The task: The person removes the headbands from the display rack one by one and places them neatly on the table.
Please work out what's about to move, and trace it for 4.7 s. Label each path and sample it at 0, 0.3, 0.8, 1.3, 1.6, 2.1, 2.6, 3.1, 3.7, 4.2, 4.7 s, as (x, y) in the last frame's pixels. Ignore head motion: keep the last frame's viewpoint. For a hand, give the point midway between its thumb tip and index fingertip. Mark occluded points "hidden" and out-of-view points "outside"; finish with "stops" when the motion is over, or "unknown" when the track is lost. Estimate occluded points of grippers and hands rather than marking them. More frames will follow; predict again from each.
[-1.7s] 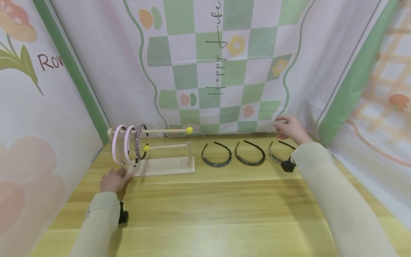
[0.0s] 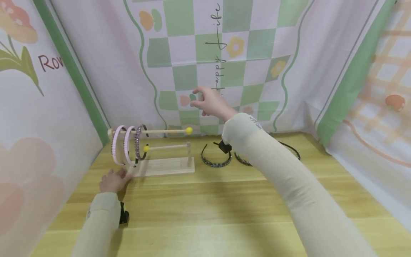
black toothed headband with purple beads: (139, 143) (139, 143) (139, 143) (139, 143) (139, 143) (139, 143) (139, 143) (141, 146) (149, 134) (161, 127) (176, 123)
right hand: (200, 98) (187, 101) (168, 110) (152, 120) (147, 127) (143, 136) (139, 141) (143, 140) (155, 126) (170, 118) (188, 115)

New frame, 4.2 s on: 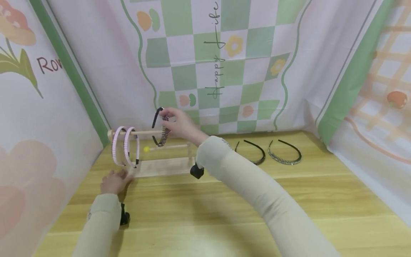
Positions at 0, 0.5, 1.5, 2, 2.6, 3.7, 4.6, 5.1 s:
black toothed headband with purple beads: (161, 128) (176, 124) (210, 132) (220, 151) (228, 168) (227, 186) (224, 188) (223, 188)
right hand: (169, 119) (187, 115) (226, 125) (236, 144) (241, 162) (245, 197) (239, 196) (235, 173)

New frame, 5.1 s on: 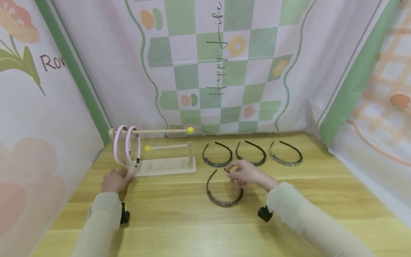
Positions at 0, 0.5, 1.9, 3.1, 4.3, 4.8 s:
pink headband with black teeth: (132, 146) (132, 146) (132, 146) (132, 146) (142, 130) (157, 122)
right hand: (235, 173) (225, 143) (152, 123) (132, 143) (149, 125) (166, 118)

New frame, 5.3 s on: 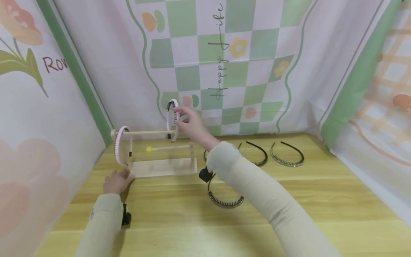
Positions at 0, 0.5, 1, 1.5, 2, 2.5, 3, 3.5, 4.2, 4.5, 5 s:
pink headband with black teeth: (173, 120) (188, 120) (206, 120) (225, 123) (246, 130) (261, 140) (274, 156) (276, 165) (277, 182) (273, 188) (272, 191)
right hand: (182, 116) (196, 116) (213, 116) (232, 120) (254, 128) (270, 139) (278, 153) (286, 164) (293, 192) (284, 201) (273, 203)

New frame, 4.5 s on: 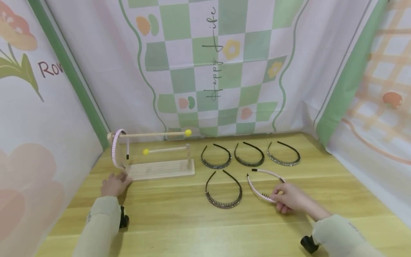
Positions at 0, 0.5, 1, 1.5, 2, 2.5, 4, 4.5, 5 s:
right hand: (280, 200) (269, 202) (267, 199) (266, 191) (258, 166) (234, 140) (149, 113) (129, 124) (122, 137)

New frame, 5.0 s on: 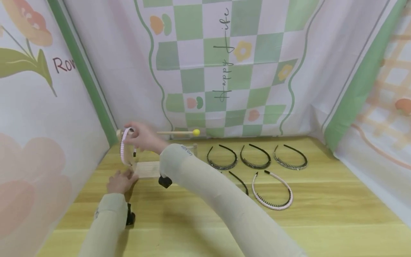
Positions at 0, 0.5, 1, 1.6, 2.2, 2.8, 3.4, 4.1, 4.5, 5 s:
pink headband with black teeth: (127, 147) (127, 147) (126, 147) (130, 139) (151, 122) (166, 118) (181, 116) (204, 115) (216, 116) (237, 116)
right hand: (132, 134) (127, 142) (128, 144) (137, 134) (159, 118) (175, 113) (191, 111) (216, 109) (230, 109) (252, 111)

